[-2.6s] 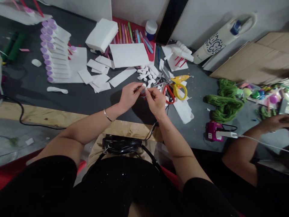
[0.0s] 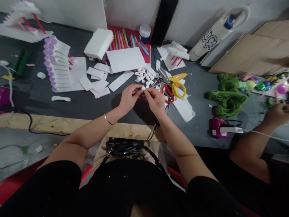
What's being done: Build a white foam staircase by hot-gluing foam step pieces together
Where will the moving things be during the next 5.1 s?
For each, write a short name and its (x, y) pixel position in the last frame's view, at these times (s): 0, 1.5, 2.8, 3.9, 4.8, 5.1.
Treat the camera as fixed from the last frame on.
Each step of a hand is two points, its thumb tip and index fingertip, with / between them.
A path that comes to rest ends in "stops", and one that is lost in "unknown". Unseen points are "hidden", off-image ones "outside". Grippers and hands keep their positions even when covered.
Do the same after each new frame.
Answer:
small white foam piece: (143, 88) (145, 90) (145, 91) (145, 90) (142, 92) (134, 101)
left hand: (143, 90)/(144, 88) (143, 90)/(144, 91) (147, 93)/(144, 92) (146, 96)/(144, 90) (137, 87)/(140, 84) (130, 84)/(141, 82)
right hand: (144, 91)/(142, 92) (144, 92)/(143, 91) (145, 92)/(147, 91) (146, 89)/(145, 92) (143, 92)/(142, 93) (131, 102)/(133, 102)

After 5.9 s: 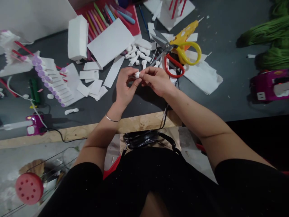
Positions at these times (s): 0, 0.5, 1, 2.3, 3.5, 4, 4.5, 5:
left hand: (141, 80)/(138, 73) (137, 76)/(135, 75) (137, 76)/(136, 75) (139, 77)/(137, 75) (142, 79)/(140, 72) (141, 80)/(142, 71) (136, 76)/(137, 74) (136, 78)/(138, 70)

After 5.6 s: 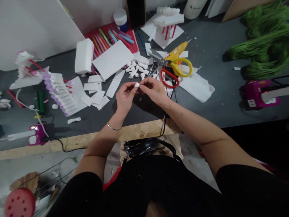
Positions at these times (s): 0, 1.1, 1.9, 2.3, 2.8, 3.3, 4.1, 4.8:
left hand: (138, 88)/(137, 85) (138, 89)/(138, 84) (138, 89)/(137, 88) (138, 88)/(135, 83) (139, 89)/(137, 87) (139, 89)/(135, 89) (137, 84)/(133, 88) (136, 82)/(133, 88)
right hand: (137, 86)/(139, 86) (136, 86)/(138, 88) (135, 93)/(136, 89) (138, 83)/(139, 87) (137, 87)/(137, 86) (136, 89)/(137, 89) (137, 88)/(137, 86) (136, 91)/(134, 82)

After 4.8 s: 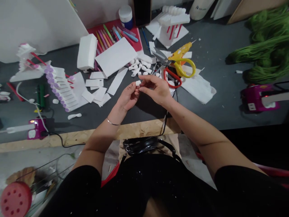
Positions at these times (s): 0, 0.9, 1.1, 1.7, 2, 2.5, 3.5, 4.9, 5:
left hand: (139, 80)/(135, 87) (143, 84)/(135, 88) (142, 83)/(137, 86) (140, 85)/(139, 83) (142, 88)/(141, 82) (139, 86)/(139, 81) (139, 85)/(136, 79) (144, 90)/(138, 87) (143, 88)/(137, 87)
right hand: (138, 90)/(136, 80) (138, 86)/(138, 85) (139, 85)/(140, 85) (140, 87)/(139, 82) (140, 85)/(139, 85) (141, 85)/(140, 84) (140, 87)/(140, 89) (140, 86)/(140, 86) (140, 87)/(140, 86)

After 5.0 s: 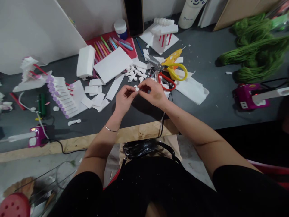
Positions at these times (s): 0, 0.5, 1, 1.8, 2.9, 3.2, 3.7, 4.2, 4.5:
left hand: (139, 93)/(134, 92) (137, 91)/(134, 93) (138, 93)/(133, 93) (138, 94)/(132, 93) (140, 94)/(139, 87) (139, 93)/(137, 88) (139, 93)/(137, 89) (137, 92)/(136, 89) (135, 94)/(136, 92)
right hand: (136, 92)/(137, 91) (134, 93)/(135, 92) (135, 94)/(134, 89) (136, 91)/(135, 91) (136, 90)/(138, 85) (136, 90)/(142, 86) (134, 90)/(137, 91) stops

